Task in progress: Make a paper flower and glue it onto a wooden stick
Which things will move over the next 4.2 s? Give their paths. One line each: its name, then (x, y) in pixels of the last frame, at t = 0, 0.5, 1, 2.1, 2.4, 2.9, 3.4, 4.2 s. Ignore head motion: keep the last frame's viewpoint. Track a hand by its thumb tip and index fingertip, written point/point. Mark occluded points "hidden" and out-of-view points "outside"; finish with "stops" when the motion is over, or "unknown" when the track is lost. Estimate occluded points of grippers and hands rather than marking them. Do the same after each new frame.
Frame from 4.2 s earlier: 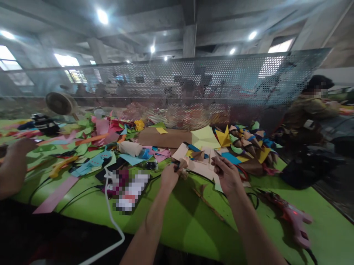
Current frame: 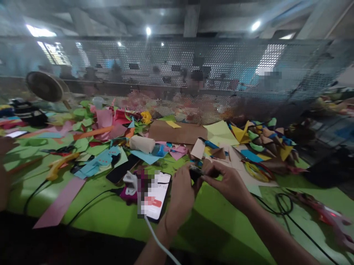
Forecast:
thin dark stem stick: (200, 174) (222, 170) (226, 171) (232, 172) (231, 172) (230, 173) stops
small dark tape roll: (194, 174) (212, 170) (216, 170) (222, 171) (221, 172) (220, 173) stops
left hand: (198, 177)/(193, 165) (211, 171)/(211, 170) (215, 172)/(216, 167) (221, 171)/(223, 172) (219, 171)/(221, 177) (220, 172)/(221, 179) (220, 171)/(222, 176) unknown
right hand: (204, 176)/(209, 179) (222, 170)/(221, 173) (226, 173)/(225, 175) (228, 171)/(229, 168) (227, 172)/(224, 168) (224, 173)/(224, 172) stops

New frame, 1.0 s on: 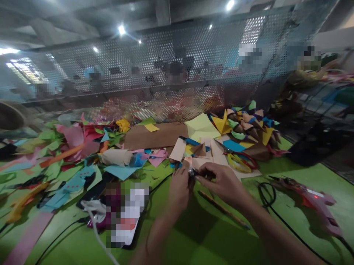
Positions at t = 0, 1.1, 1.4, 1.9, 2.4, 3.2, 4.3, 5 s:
thin dark stem stick: (199, 174) (202, 175) (202, 176) (202, 176) (201, 176) (199, 177) (196, 172) (204, 168)
small dark tape roll: (191, 174) (194, 175) (194, 176) (194, 178) (192, 177) (190, 181) (184, 174) hidden
left hand: (192, 175)/(194, 169) (194, 175)/(198, 174) (193, 175)/(197, 180) (194, 176)/(198, 182) (193, 175)/(198, 179) unknown
right hand: (199, 177)/(199, 179) (198, 176)/(198, 173) (197, 177)/(195, 172) (196, 178)/(196, 176) (196, 178)/(195, 175) (196, 177)/(197, 175) (202, 170)/(202, 168) (209, 164)/(208, 162)

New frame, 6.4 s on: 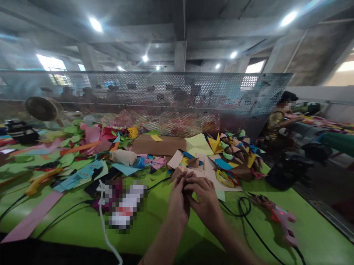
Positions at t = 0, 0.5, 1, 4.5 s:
left hand: (186, 176)/(186, 173) (184, 181)/(184, 168) (181, 174)/(186, 162) (169, 178)/(182, 167)
right hand: (187, 192)/(184, 192) (178, 204)/(177, 172) (187, 194)/(184, 166) (176, 165)/(178, 150)

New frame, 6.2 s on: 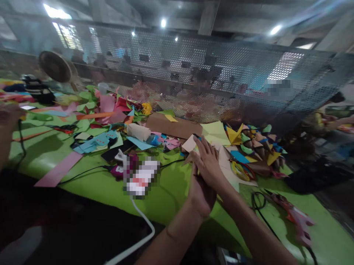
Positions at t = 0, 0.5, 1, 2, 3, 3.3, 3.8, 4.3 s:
thin dark stem stick: hidden hidden hidden (207, 168) (202, 175) (201, 175) stops
left hand: (198, 160)/(208, 151) (215, 158)/(215, 154) (199, 164)/(207, 150) (198, 153)/(212, 153) (195, 158)/(209, 155) stops
right hand: (192, 154)/(193, 140) (186, 167)/(186, 150) (190, 165)/(190, 149) (207, 168)/(202, 165) (202, 173)/(202, 175) (203, 174)/(200, 176) (201, 173)/(197, 175) (204, 164)/(200, 161)

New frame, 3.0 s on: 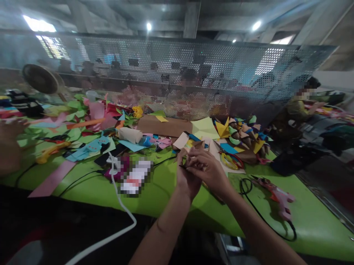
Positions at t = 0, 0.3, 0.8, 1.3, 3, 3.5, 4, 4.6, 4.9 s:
thin dark stem stick: (189, 168) (188, 168) (185, 168) (186, 167) hidden hidden (188, 167) (196, 148) (201, 149)
left hand: (182, 153)/(195, 149) (181, 152)/(193, 149) (181, 152)/(192, 149) (183, 153)/(193, 150) (186, 151)/(190, 140) (181, 151)/(189, 141) (179, 153)/(193, 145) (179, 145)/(189, 143) (186, 153)/(181, 148)
right hand: (188, 166)/(188, 167) (189, 166)/(186, 168) (187, 166)/(183, 167) (190, 157)/(186, 155) (171, 152)/(170, 140) (173, 146)/(174, 133) (183, 136)/(183, 126) (197, 153)/(198, 152) (208, 149)/(210, 148)

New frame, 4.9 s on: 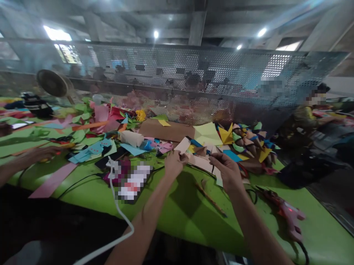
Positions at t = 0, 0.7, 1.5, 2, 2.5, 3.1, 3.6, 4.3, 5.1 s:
peach paper flower: (184, 158) (196, 151) (201, 153) (201, 154) (203, 156) stops
thin dark stem stick: (202, 156) (202, 162) (206, 164) stops
right hand: (210, 157)/(211, 156) (202, 162)/(202, 163) (205, 164)/(203, 163) (204, 166)/(203, 164) (204, 165)/(207, 164) (205, 164)/(209, 166) (207, 162)/(211, 165) (206, 163)/(210, 165) (206, 165)/(210, 167)

